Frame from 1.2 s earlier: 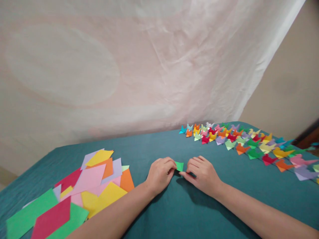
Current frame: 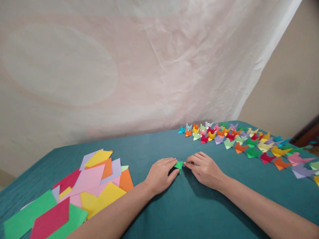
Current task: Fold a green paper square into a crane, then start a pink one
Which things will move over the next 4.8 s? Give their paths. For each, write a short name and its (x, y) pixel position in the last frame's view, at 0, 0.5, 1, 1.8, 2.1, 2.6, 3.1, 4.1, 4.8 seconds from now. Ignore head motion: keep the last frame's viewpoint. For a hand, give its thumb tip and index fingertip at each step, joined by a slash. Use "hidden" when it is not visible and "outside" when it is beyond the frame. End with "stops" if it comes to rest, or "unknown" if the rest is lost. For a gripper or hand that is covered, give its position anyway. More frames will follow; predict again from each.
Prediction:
right hand: (189, 166)/(185, 166) (189, 166)/(185, 167) (190, 166)/(184, 167) (188, 170)/(179, 170) (188, 171)/(179, 169) (189, 170)/(179, 168) (188, 170)/(177, 166) (179, 162)/(178, 161) (178, 161)/(174, 163)

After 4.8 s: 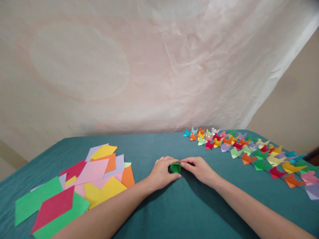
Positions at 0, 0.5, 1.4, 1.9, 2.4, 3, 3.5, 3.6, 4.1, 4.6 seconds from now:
left hand: (181, 177)/(182, 164) (178, 172)/(182, 163) (177, 171)/(180, 161) (177, 169)/(179, 158) (177, 167)/(180, 161) (178, 166)/(184, 164) (179, 165)/(184, 163) (179, 165)/(185, 163) (181, 172)/(183, 165) (180, 172)/(184, 167)
right hand: (182, 164)/(177, 165) (181, 164)/(176, 164) (179, 168)/(176, 166) (179, 167)/(177, 165) (179, 167)/(177, 165) (181, 166)/(178, 166) (181, 166)/(179, 167) (181, 166)/(179, 167) (182, 166)/(180, 168) (183, 167)/(182, 169)

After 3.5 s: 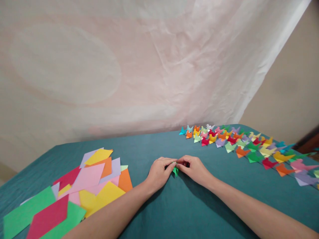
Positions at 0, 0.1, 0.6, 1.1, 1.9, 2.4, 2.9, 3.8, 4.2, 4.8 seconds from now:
left hand: (175, 164)/(180, 162) (175, 164)/(181, 162) (178, 171)/(180, 164) (177, 171)/(181, 166) (177, 172)/(180, 166) (178, 174)/(180, 165) (177, 174)/(181, 166) (180, 178)/(181, 167) (182, 182)/(181, 167) (182, 185)/(181, 167)
right hand: (178, 165)/(176, 166) (178, 165)/(176, 166) (179, 165)/(177, 167) (180, 166)/(179, 168) (181, 166)/(183, 169) (186, 167)/(183, 169) (186, 173)/(183, 172) (187, 170)/(184, 170) (188, 169)/(181, 168) (187, 170)/(182, 171)

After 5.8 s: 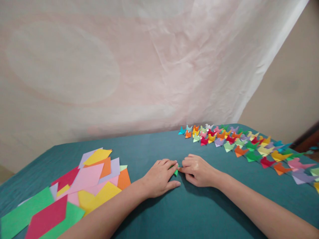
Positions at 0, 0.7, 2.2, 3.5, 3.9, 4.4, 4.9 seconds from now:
left hand: (181, 186)/(180, 168) (181, 185)/(180, 168) (178, 186)/(180, 168) (181, 182)/(179, 169) (176, 181)/(179, 168) (177, 177)/(178, 165) (176, 175)/(177, 162)
right hand: (186, 173)/(180, 173) (186, 174)/(183, 177) (185, 170)/(180, 170) (183, 182)/(185, 185) (185, 169)/(179, 170) (182, 169)/(174, 166) (180, 167)/(176, 166)

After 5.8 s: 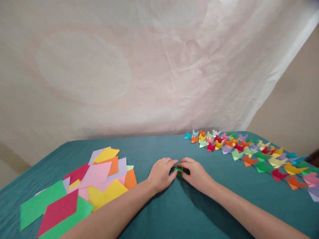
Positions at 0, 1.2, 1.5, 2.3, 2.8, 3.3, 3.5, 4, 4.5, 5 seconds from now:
left hand: (177, 172)/(179, 163) (180, 171)/(178, 168) (177, 165)/(179, 168) (181, 167)/(179, 166) (181, 169)/(179, 166) (180, 171)/(179, 166) (180, 171)/(179, 166) (179, 171)/(179, 166) (180, 169)/(180, 167) (179, 168)/(181, 167)
right hand: (183, 172)/(175, 169) (182, 167)/(176, 165) (182, 167)/(177, 167) (183, 170)/(175, 164) (185, 167)/(178, 160) (184, 165)/(181, 165) (184, 165)/(181, 165) (181, 169)/(181, 167) stops

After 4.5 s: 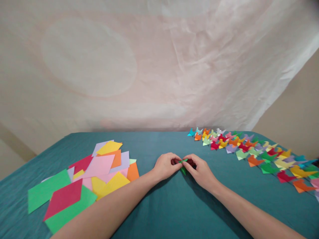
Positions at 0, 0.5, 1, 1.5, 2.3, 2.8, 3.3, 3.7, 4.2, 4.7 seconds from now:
left hand: (182, 165)/(182, 163) (181, 164)/(183, 163) (179, 165)/(183, 163) (178, 165)/(182, 164) (176, 166)/(178, 166) (174, 167)/(180, 165) (173, 166)/(179, 166) (171, 164)/(180, 164) (173, 166)/(179, 166) (174, 166)/(179, 167)
right hand: (185, 163)/(184, 162) (185, 163)/(183, 163) (184, 165)/(181, 167) (184, 166)/(181, 167) (184, 168)/(180, 168) (185, 169)/(177, 167) (191, 170)/(178, 168) (188, 167)/(177, 168) (186, 170)/(177, 169) (188, 170)/(177, 170)

